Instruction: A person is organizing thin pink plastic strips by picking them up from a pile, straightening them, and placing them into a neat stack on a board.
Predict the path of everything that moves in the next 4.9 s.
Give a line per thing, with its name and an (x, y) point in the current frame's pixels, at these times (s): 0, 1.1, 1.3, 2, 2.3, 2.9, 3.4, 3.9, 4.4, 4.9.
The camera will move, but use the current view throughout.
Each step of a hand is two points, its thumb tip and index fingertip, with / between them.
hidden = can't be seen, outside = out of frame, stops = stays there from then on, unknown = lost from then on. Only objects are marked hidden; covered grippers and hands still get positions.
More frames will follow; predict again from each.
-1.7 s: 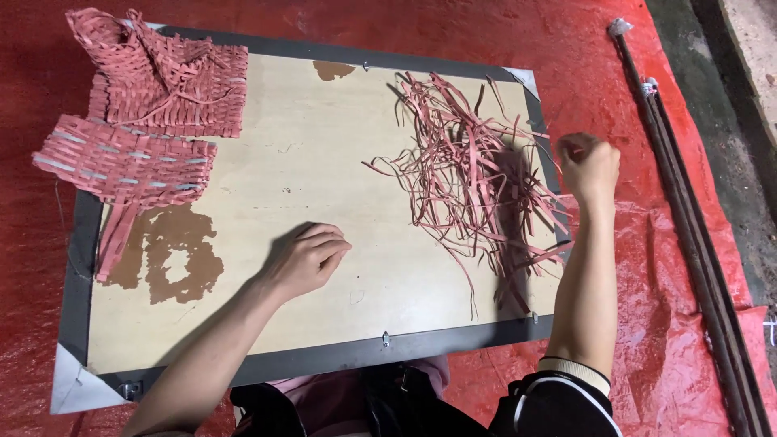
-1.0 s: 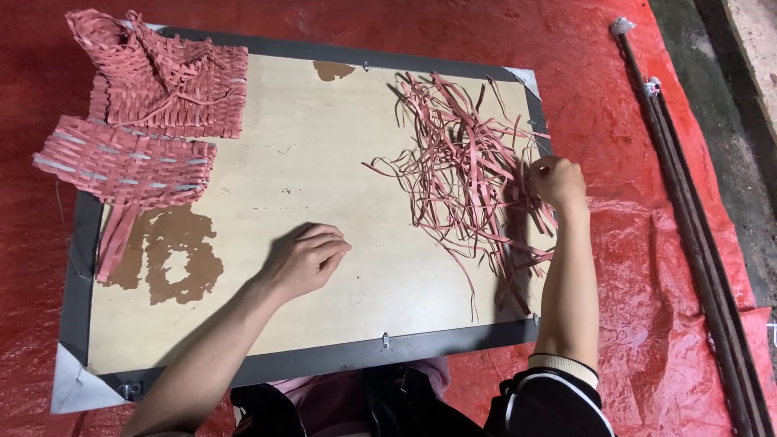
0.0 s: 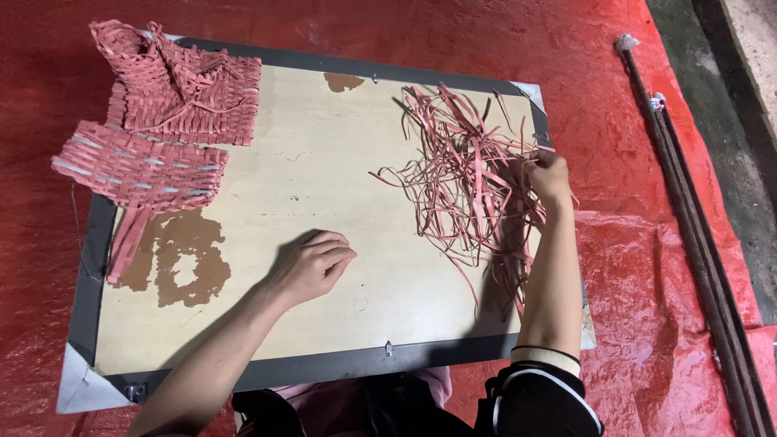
thin pink plastic strip: hidden hidden hidden hidden hidden hidden (502, 148) (469, 153) (441, 88) (378, 245)
left hand: (344, 255)/(348, 260) (347, 253)/(349, 256) (346, 253)/(349, 257) (347, 252)/(349, 257) (347, 252)/(348, 258) (347, 249)/(351, 254) (449, 184)/(456, 142) (475, 126)/(477, 127) (431, 80)/(448, 79) (357, 199)/(369, 209)
right hand: (526, 165)/(524, 158) (540, 149)/(540, 141) (561, 135)/(541, 138) (532, 138)/(528, 129) (534, 132)/(526, 126) (567, 136)/(571, 131) (511, 163)/(530, 153) (464, 182)/(487, 154) (469, 186)/(469, 175) (419, 221)/(419, 217)

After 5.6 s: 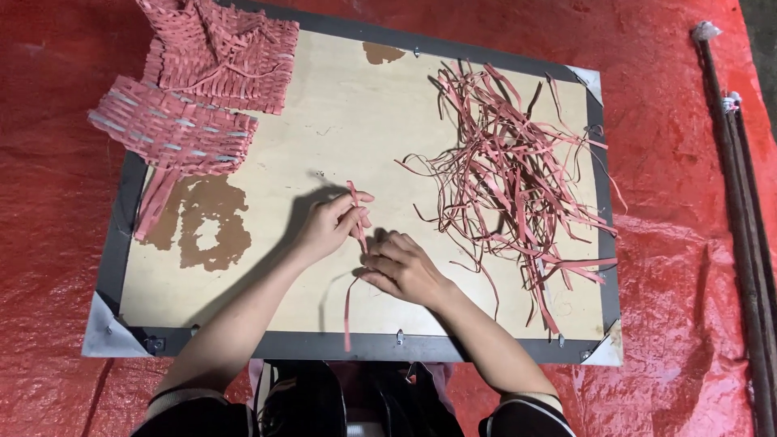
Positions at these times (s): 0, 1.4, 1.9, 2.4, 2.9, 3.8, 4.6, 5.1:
thin pink plastic strip: (363, 249) (365, 244) (366, 231) (369, 232) stops
left hand: (363, 209)/(371, 200) (342, 164)/(354, 167) (375, 162)/(376, 156) (380, 162)/(378, 154) (379, 163)/(375, 157) (384, 176)/(375, 165) (373, 235)/(371, 194) (378, 248)/(370, 191)
right hand: (358, 275)/(363, 266) (364, 281)/(362, 261) (365, 282)/(362, 258) (367, 283)/(362, 252) (363, 282)/(368, 249) (361, 291)/(368, 246) (363, 290)/(370, 254) (500, 247)/(524, 218)

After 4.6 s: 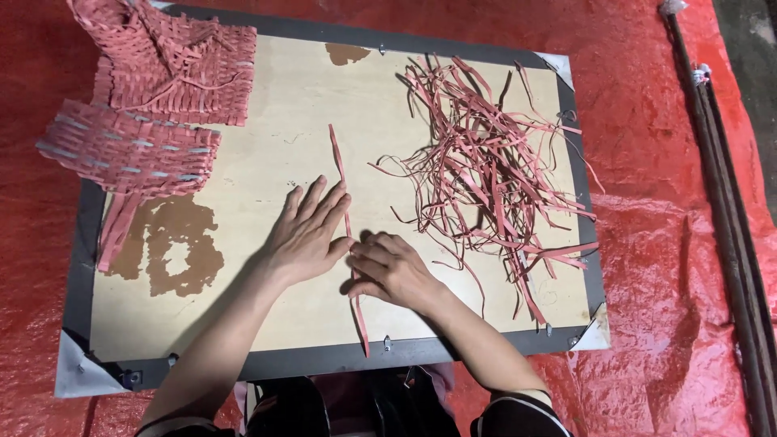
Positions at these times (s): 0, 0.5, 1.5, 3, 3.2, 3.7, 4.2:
wider pink plastic strip with a curled tip: hidden hidden (574, 211) (547, 209) (553, 206) (499, 219) (344, 233)
left hand: (351, 241)/(346, 198) (359, 254)/(346, 196) (357, 254)/(347, 195) (358, 256)/(344, 197) (357, 255)/(344, 197) (359, 256)/(344, 198) (345, 249)/(334, 199)
right hand: (345, 300)/(350, 261) (482, 241)/(503, 210) (604, 226)/(608, 234) (555, 227)/(562, 221) (564, 229)/(577, 216) (539, 241)/(517, 228) (348, 303)/(339, 292)

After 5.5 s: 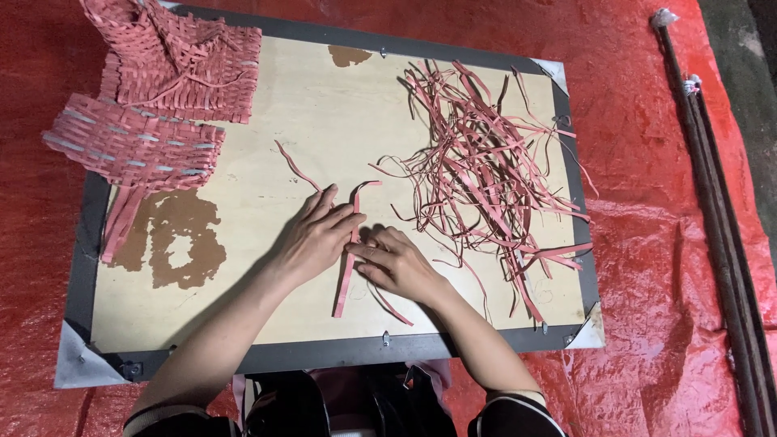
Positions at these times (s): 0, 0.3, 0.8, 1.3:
thin pink plastic strip: (345, 237) (345, 238) (356, 225) (355, 224)
wider pink plastic strip with a curled tip: (352, 246) (352, 248) (396, 229) (502, 243)
left hand: (350, 230)/(364, 217) (352, 234)/(365, 218) (352, 235)/(353, 185) (357, 234)/(363, 200)
right hand: (356, 266)/(349, 250) (354, 257)/(348, 249) (398, 254)/(399, 253) (519, 241)/(502, 239)

